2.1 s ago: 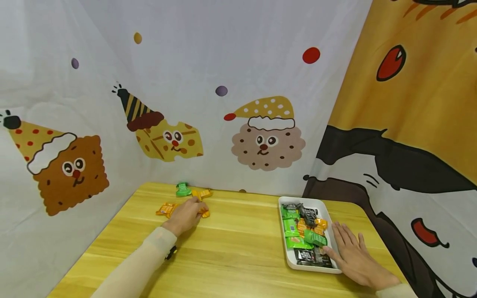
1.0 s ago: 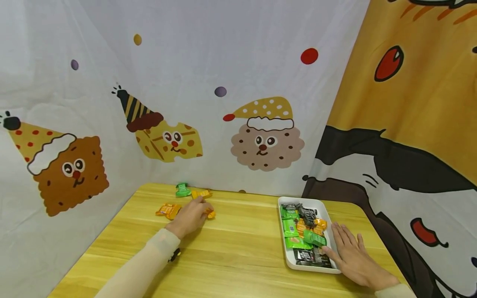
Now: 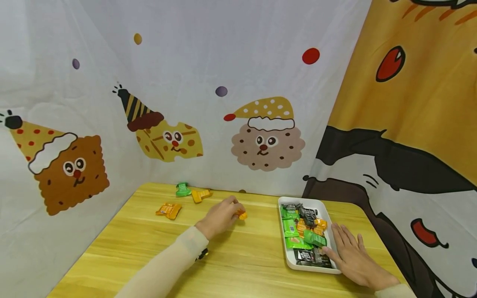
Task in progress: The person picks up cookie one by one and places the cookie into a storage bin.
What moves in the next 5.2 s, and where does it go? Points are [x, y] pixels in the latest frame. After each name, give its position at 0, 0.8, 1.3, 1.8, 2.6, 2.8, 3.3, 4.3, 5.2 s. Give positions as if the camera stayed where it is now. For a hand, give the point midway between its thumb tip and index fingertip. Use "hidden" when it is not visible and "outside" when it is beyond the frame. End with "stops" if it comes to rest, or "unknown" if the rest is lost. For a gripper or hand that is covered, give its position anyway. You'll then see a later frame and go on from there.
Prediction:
orange cookie packet: [242, 216] [263, 218] [278, 221] [293, 224] [306, 230] [308, 230] [304, 228] stops
left hand: [243, 216] [265, 218] [278, 219] [292, 224] [307, 235] [308, 237] [307, 228] [241, 210] [181, 207]

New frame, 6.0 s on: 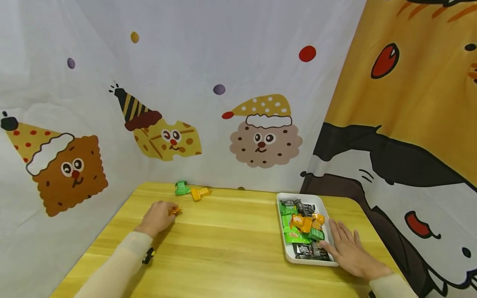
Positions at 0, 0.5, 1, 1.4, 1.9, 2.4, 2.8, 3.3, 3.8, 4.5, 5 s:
orange cookie packet: [174, 210] [174, 212] [186, 209] [202, 210] [226, 214] [244, 216] [262, 221] [281, 228] [298, 238] [295, 242] [295, 242]
left hand: [174, 212] [176, 215] [189, 211] [204, 212] [228, 215] [247, 217] [265, 221] [286, 229] [304, 239] [295, 236] [255, 219]

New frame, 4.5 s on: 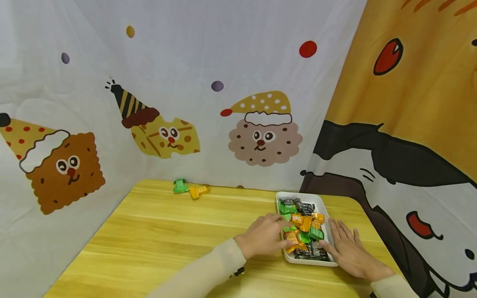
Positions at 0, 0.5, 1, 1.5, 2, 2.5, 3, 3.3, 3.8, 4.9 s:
green cookie packet: [180, 186] [180, 186] [180, 186] [180, 186] [180, 186] [181, 185] [181, 185] [181, 188] [182, 195] [182, 205]
left hand: [294, 236] [254, 218] [221, 206] [203, 198] [192, 194] [189, 193] [187, 194] [186, 193] [183, 197] [183, 205]

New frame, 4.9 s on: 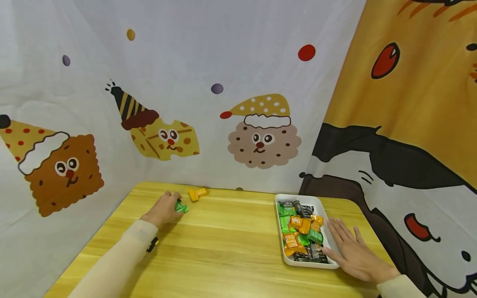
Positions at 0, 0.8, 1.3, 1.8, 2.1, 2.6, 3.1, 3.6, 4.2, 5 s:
green cookie packet: [181, 207] [182, 210] [183, 212] [188, 211] [192, 210] [216, 205] [247, 205] [276, 207] [308, 219] [317, 226]
left hand: [182, 207] [183, 211] [185, 212] [190, 212] [193, 212] [219, 206] [250, 204] [278, 207] [312, 219] [315, 222]

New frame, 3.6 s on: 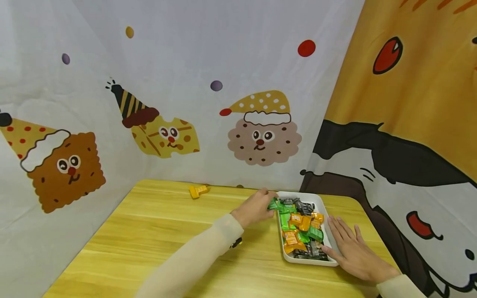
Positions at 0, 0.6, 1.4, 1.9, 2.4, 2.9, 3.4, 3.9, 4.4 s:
green cookie packet: [276, 204] [309, 217] [317, 223] stops
yellow cookie packet: [198, 190] [198, 190] [198, 190] [198, 190] [198, 190] [201, 192] [203, 194] stops
left hand: [278, 205] [312, 217] [315, 220] [280, 205] [236, 197] [210, 195] [207, 198] stops

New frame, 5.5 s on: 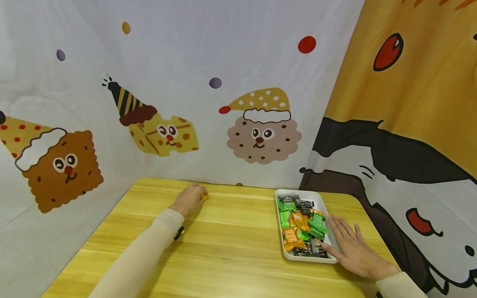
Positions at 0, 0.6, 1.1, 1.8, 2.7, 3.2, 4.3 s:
yellow cookie packet: [205, 197] [211, 198] [225, 199] [248, 210] [290, 223] [308, 234] [310, 240]
left hand: [206, 198] [212, 200] [226, 204] [251, 211] [293, 225] [312, 234] [309, 237]

